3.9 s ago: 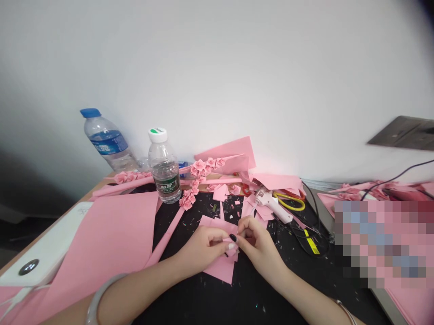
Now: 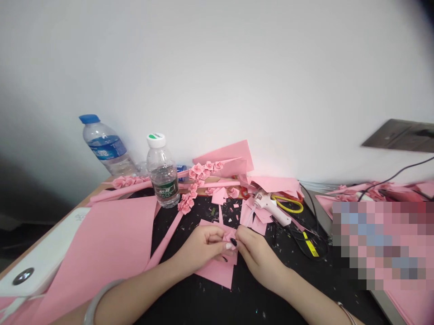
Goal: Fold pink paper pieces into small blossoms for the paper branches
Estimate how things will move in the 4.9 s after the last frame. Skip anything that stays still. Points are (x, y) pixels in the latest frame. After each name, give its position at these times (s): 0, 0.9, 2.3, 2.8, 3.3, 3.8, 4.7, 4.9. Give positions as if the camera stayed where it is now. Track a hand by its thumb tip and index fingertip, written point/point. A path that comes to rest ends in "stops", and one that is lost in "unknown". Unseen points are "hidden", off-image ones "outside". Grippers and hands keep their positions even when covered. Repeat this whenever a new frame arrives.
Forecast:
small folded pink paper piece: (230, 239) (230, 230) (231, 237) (229, 241) stops
left hand: (234, 244)/(233, 245) (224, 224)/(234, 230) (231, 237)/(233, 225) (231, 238)/(234, 233) (232, 245)/(232, 238) (233, 244)/(232, 240) (231, 240)/(233, 232) (232, 240)/(234, 230)
right hand: (238, 238)/(244, 251) (244, 235)/(240, 240) (238, 239)/(240, 247) (239, 236)/(241, 242) (233, 238)/(240, 245) (234, 236)/(240, 241) (239, 236)/(248, 248) (241, 235)/(248, 247)

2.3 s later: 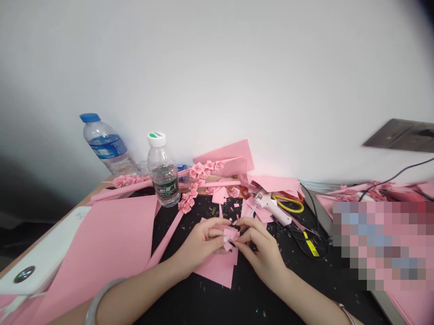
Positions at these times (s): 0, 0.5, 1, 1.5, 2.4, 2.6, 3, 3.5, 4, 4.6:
left hand: (231, 238)/(233, 225) (231, 238)/(234, 233) (232, 245)/(232, 239) (233, 245)/(232, 240) (231, 241)/(233, 232) (231, 240)/(234, 231) (233, 242)/(236, 243) (231, 235)/(234, 233) (233, 237)/(232, 235) (231, 233)/(228, 239)
right hand: (238, 240)/(240, 247) (239, 236)/(241, 243) (233, 238)/(239, 245) (234, 236)/(240, 241) (239, 236)/(248, 249) (241, 235)/(248, 247) (244, 232)/(246, 241) (238, 236)/(242, 242) stops

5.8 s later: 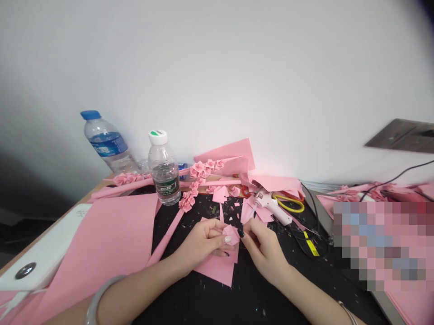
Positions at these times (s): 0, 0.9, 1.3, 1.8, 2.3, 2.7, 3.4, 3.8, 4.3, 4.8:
small folded pink paper piece: (231, 235) (232, 235) (233, 235) (231, 243) (230, 238) (229, 237) (229, 240) (230, 245) (231, 242) (230, 240)
left hand: (233, 238)/(233, 231) (233, 239)/(232, 224) (235, 240)/(232, 228) (237, 245)/(226, 250) (233, 239)/(232, 236) (233, 238)/(230, 242) (234, 244)/(220, 249) (237, 253)/(228, 256) (238, 250)/(234, 257) (235, 242)/(237, 251)
right hand: (243, 233)/(247, 244) (238, 236)/(243, 245) (244, 232)/(243, 240) (241, 237)/(238, 243) (242, 239)/(234, 236) (240, 240)/(233, 237) (238, 243)/(232, 242) (235, 243)/(237, 251) (235, 241)/(236, 248) (243, 245)/(230, 239)

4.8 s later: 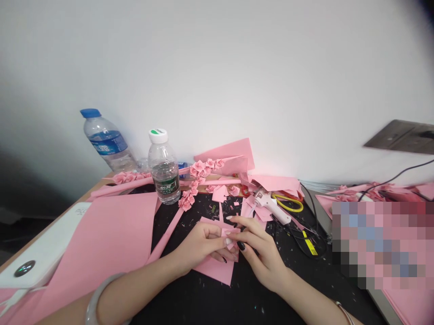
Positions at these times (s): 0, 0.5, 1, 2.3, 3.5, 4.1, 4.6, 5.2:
small folded pink paper piece: (230, 238) (230, 238) (232, 253) (227, 232) (226, 234) (227, 234) (229, 229) (229, 233)
left hand: (234, 241)/(236, 250) (235, 240)/(237, 247) (235, 259)/(235, 268) (229, 229)/(231, 224) (227, 231)/(230, 226) (227, 230)/(230, 226) (229, 229)/(231, 224) (233, 236)/(234, 239)
right hand: (243, 244)/(229, 238) (246, 237)/(231, 238) (235, 248)/(242, 263) (240, 238)/(229, 233) (240, 240)/(230, 235) (239, 239)/(231, 235) (236, 234)/(231, 220) (235, 234)/(228, 226)

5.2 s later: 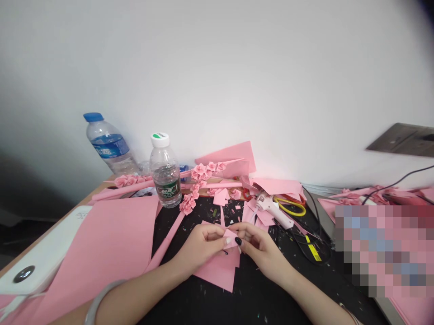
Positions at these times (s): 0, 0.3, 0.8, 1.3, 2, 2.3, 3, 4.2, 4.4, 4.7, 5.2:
small folded pink paper piece: (231, 238) (231, 239) (232, 241) (231, 236) (231, 236) (231, 236) (233, 243) (232, 244) (235, 249) (235, 263) (236, 248)
left hand: (235, 241)/(236, 244) (235, 240)/(238, 236) (233, 242)/(236, 234) (234, 238)/(231, 239) (236, 241)/(222, 245) (235, 241)/(222, 246) (240, 250)/(230, 250) (238, 247)/(240, 250) (239, 252)/(240, 263) (243, 268)/(238, 276) (240, 253)/(234, 261)
right hand: (237, 239)/(230, 231) (240, 239)/(232, 228) (243, 238)/(236, 228) (244, 239)/(241, 239) (242, 240)/(239, 238) (242, 240)/(238, 238) (239, 240)/(239, 247) (250, 245)/(233, 251) (251, 236)/(243, 240) (237, 252)/(246, 268) (247, 234)/(248, 249)

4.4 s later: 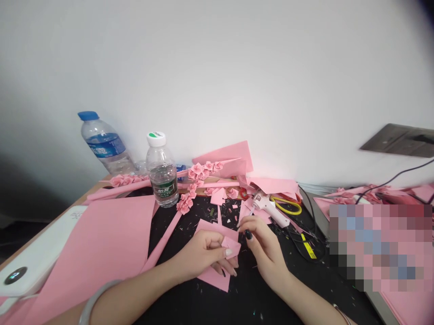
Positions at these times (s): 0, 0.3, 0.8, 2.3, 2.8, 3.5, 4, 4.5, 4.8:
small folded pink paper piece: (231, 246) (231, 260) (232, 246) (228, 237) (229, 237) (228, 244) stops
left hand: (236, 250)/(236, 260) (239, 266)/(234, 273) (236, 250)/(230, 259) (225, 236)/(231, 246) (225, 236)/(234, 240) (231, 246)/(226, 250) (229, 242)/(223, 238) (232, 249)/(228, 232) (231, 252)/(231, 230)
right hand: (247, 233)/(239, 238) (233, 249)/(242, 266) (243, 232)/(244, 247) (236, 236)/(235, 239) (235, 236)/(236, 239) (232, 240)/(233, 245) (233, 237)/(236, 246) stops

